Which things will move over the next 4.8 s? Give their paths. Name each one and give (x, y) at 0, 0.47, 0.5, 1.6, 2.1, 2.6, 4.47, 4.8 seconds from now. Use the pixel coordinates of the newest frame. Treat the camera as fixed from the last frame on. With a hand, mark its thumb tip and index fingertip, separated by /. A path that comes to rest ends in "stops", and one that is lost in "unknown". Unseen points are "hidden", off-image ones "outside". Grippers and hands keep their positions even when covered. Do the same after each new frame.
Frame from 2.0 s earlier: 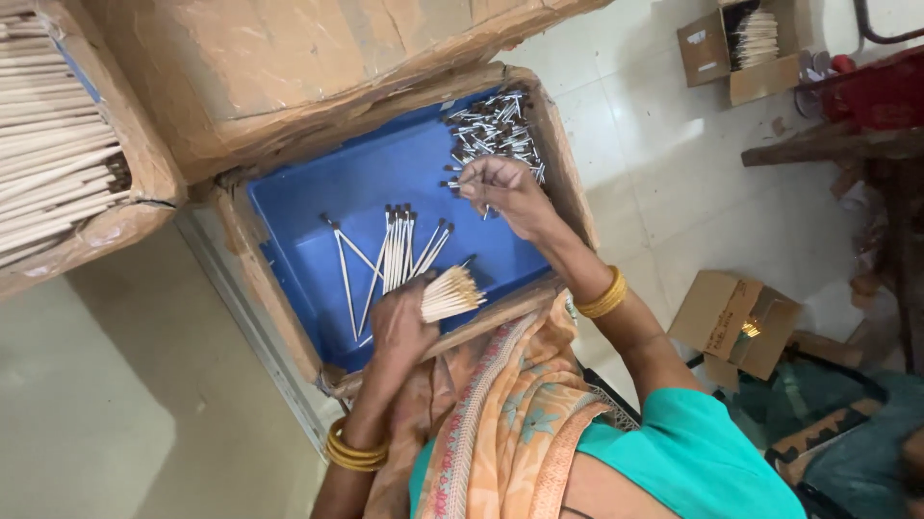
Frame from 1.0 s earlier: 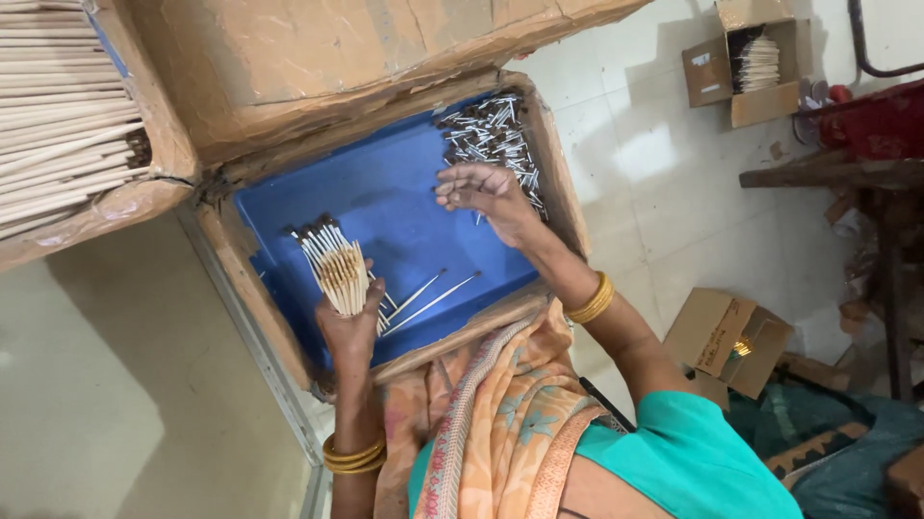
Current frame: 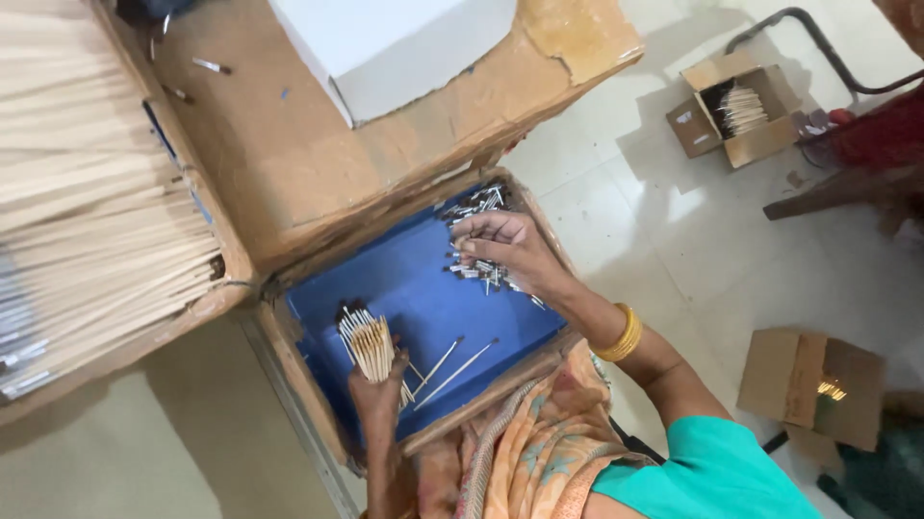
bundle of wooden brush handles: (372, 350) (377, 362) (377, 363) (377, 368) (375, 369) (380, 368) (379, 370) (386, 379)
left hand: (403, 355)/(391, 340) (408, 366)/(396, 350) (409, 366)/(396, 351) (408, 372)/(395, 355) (407, 372)/(397, 358) (411, 373)/(399, 357) (412, 374)/(400, 360) (420, 384)/(407, 368)
right hand: (469, 247)/(458, 232) (498, 254)/(485, 237) (501, 254)/(488, 236) (500, 271)/(494, 255) (542, 356)/(517, 332) unknown

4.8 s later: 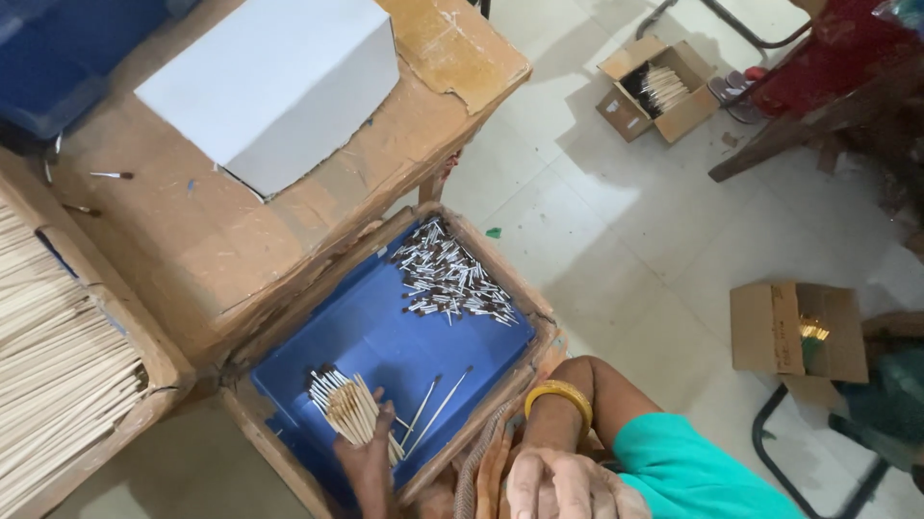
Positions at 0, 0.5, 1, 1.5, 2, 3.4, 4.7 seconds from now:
bundle of wooden brush handles: (354, 411) (373, 408) (375, 409) (370, 408) (386, 381) (382, 382) (366, 407)
thin wooden paintbrush: hidden hidden hidden hidden hidden (394, 361) (392, 381)
left hand: (389, 408)/(374, 395) (407, 406)/(390, 391) (410, 407)/(396, 398) (404, 411)/(394, 399) (414, 388)/(404, 383) (411, 384)/(404, 382) (396, 399)/(386, 392)

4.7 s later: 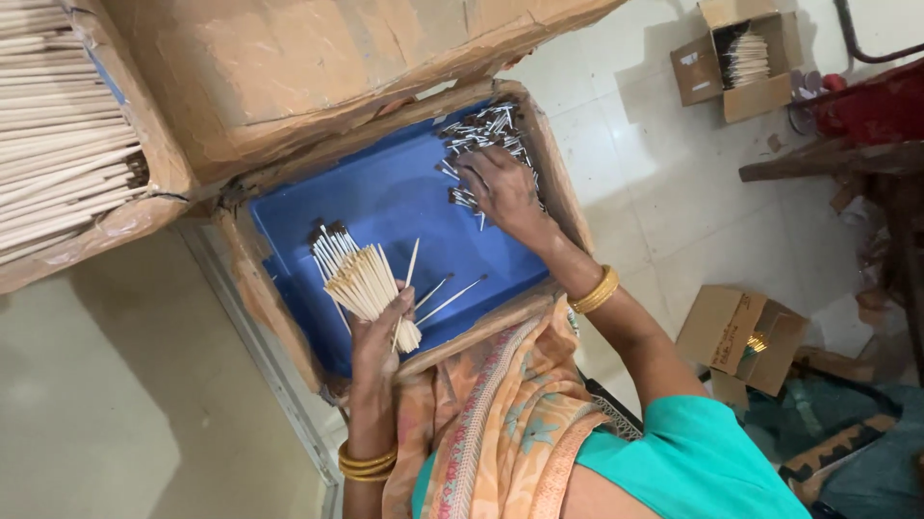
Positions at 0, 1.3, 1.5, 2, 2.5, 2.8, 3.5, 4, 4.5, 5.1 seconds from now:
bundle of wooden brush handles: (370, 291) (403, 310) (367, 303) (374, 291) (389, 294) (428, 308) (374, 296) (410, 301) (367, 300) (381, 291)
thin wooden paintbrush: hidden hidden hidden (412, 279) (427, 300) (436, 270) hidden hidden hidden hidden
thin wooden paintbrush: hidden hidden hidden hidden hidden hidden (415, 289) (418, 263) (417, 268) hidden
left hand: (405, 293)/(395, 283) (413, 313)/(396, 299) (399, 301)/(391, 299) (410, 295)/(401, 280) (424, 299)/(421, 289) (434, 311)/(418, 298) (413, 298)/(409, 286) (418, 304)/(409, 284) (404, 299)/(389, 285) (415, 298)/(417, 286)
right hand: (461, 173)/(461, 165) (448, 222)/(444, 226) (462, 196)/(465, 181) (450, 205)/(450, 195) (450, 228)/(449, 231) (449, 236)/(449, 240) (436, 219)/(432, 217) (432, 233)/(432, 237) (436, 169)/(442, 160) (440, 225)/(441, 228)

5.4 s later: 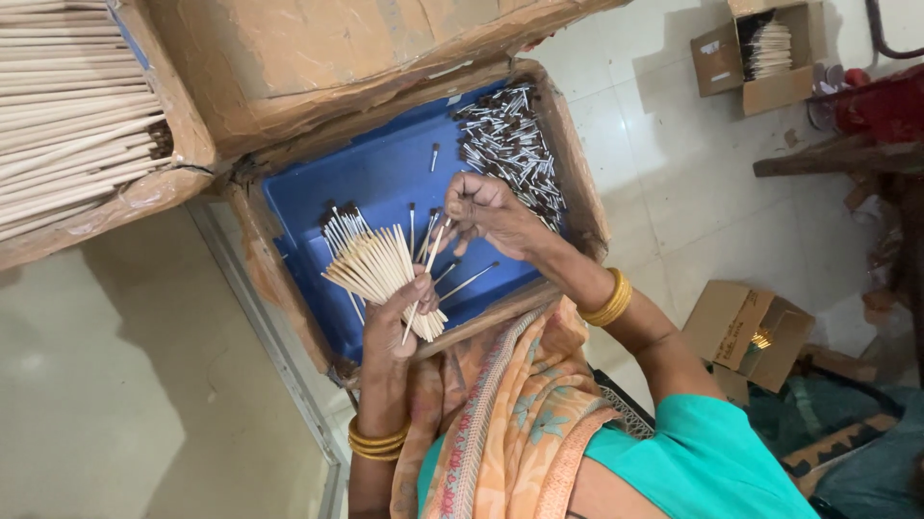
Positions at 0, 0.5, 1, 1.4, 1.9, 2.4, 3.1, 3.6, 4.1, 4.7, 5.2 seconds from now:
bundle of wooden brush handles: (381, 274) (414, 283) (386, 275) (383, 280) (371, 277) (382, 278) (374, 281) (361, 280) (377, 278) (374, 289) (376, 279)
thin wooden paintbrush: (423, 280) (437, 254) (434, 260) hidden hidden hidden hidden hidden hidden hidden hidden
thin wooden paintbrush: hidden hidden hidden hidden (419, 262) (425, 284) hidden hidden hidden hidden hidden
thin wooden paintbrush: hidden hidden hidden hidden hidden hidden hidden (395, 268) (418, 281) hidden hidden
metal brush tip with dark bristles: (433, 157) (433, 157) (433, 157) (430, 178) (427, 203) (443, 238) hidden hidden hidden hidden hidden
left hand: (422, 282)/(421, 270) (434, 280)/(426, 271) (431, 281)/(429, 270) (410, 287)/(399, 274) (412, 282)/(403, 270) (425, 286)/(422, 278) (408, 288)/(402, 286) (400, 282)/(385, 269) (415, 285)/(414, 275) (401, 297)/(389, 284) (415, 287)/(410, 276)
right hand: (452, 204)/(451, 210) (453, 209)/(454, 213) (447, 220)/(454, 220) (441, 177)/(430, 163) (435, 194)/(435, 190) (449, 225)/(447, 227) (476, 163)/(467, 153) (439, 188)/(429, 165) (445, 206)/(442, 210) (479, 216)/(459, 197) (442, 210)/(439, 214)

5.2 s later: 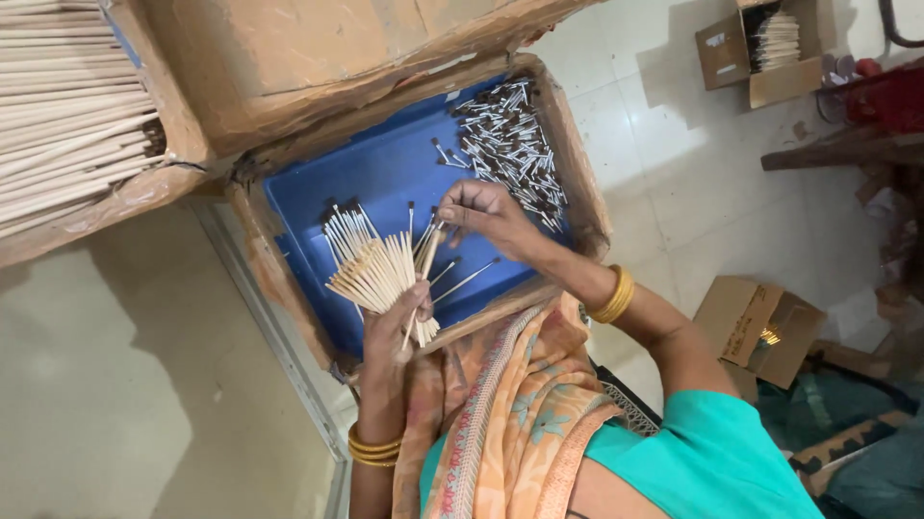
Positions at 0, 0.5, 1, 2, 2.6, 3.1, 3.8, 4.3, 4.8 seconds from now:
bundle of wooden brush handles: (381, 280) (386, 283) (384, 286) (387, 281) (394, 278) (388, 286) (371, 280) (428, 294) (375, 288)
thin wooden paintbrush: hidden hidden hidden (414, 274) (436, 287) hidden hidden hidden hidden
thin wooden paintbrush: hidden hidden hidden hidden hidden hidden (418, 281) (433, 251) hidden
right hand: (447, 211)/(444, 216) (455, 219)/(454, 226) (463, 216)/(463, 222) (470, 191)/(468, 178) (463, 217)/(464, 219) (441, 178)/(446, 162) (444, 205)/(443, 210) (447, 213)/(451, 219) (453, 209)/(455, 198)

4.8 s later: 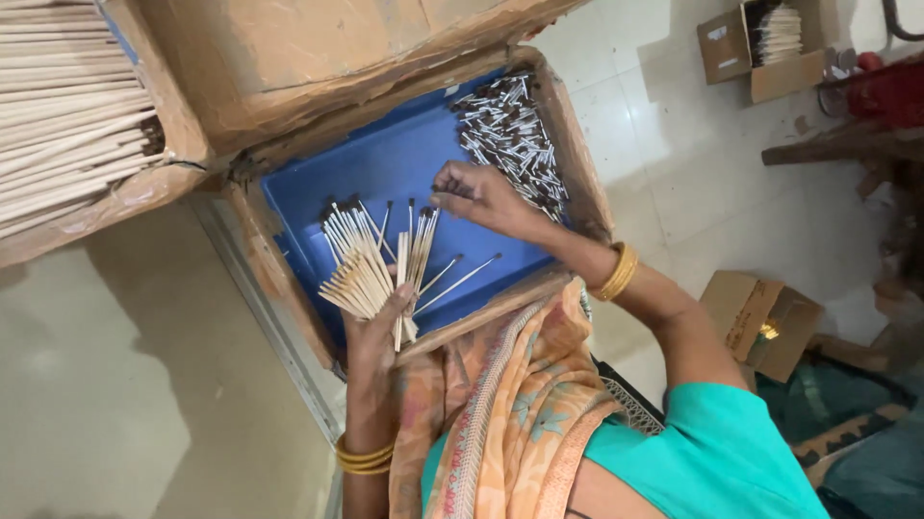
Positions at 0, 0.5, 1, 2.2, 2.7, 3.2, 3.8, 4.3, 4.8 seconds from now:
bundle of wooden brush handles: (365, 288) (371, 286) (394, 291) (372, 280) (368, 296) (361, 282) (435, 296) (358, 297) (366, 290)
thin wooden paintbrush: hidden hidden hidden hidden hidden (405, 278) (429, 259) hidden hidden
left hand: (405, 289)/(390, 273) (411, 290)/(407, 281) (406, 299)/(393, 282) (414, 286)/(411, 277) (399, 299)/(387, 292) (401, 285)/(394, 274) (431, 296)/(420, 276) (396, 294)/(386, 287) (408, 291)/(404, 284)
right hand: (441, 204)/(442, 193) (438, 214)/(439, 216) (446, 188)/(449, 182) (437, 219)/(439, 224) (455, 180)/(439, 165) (431, 190)/(430, 188) (437, 222)/(443, 224) (442, 167)/(431, 154) (429, 212)/(428, 216)

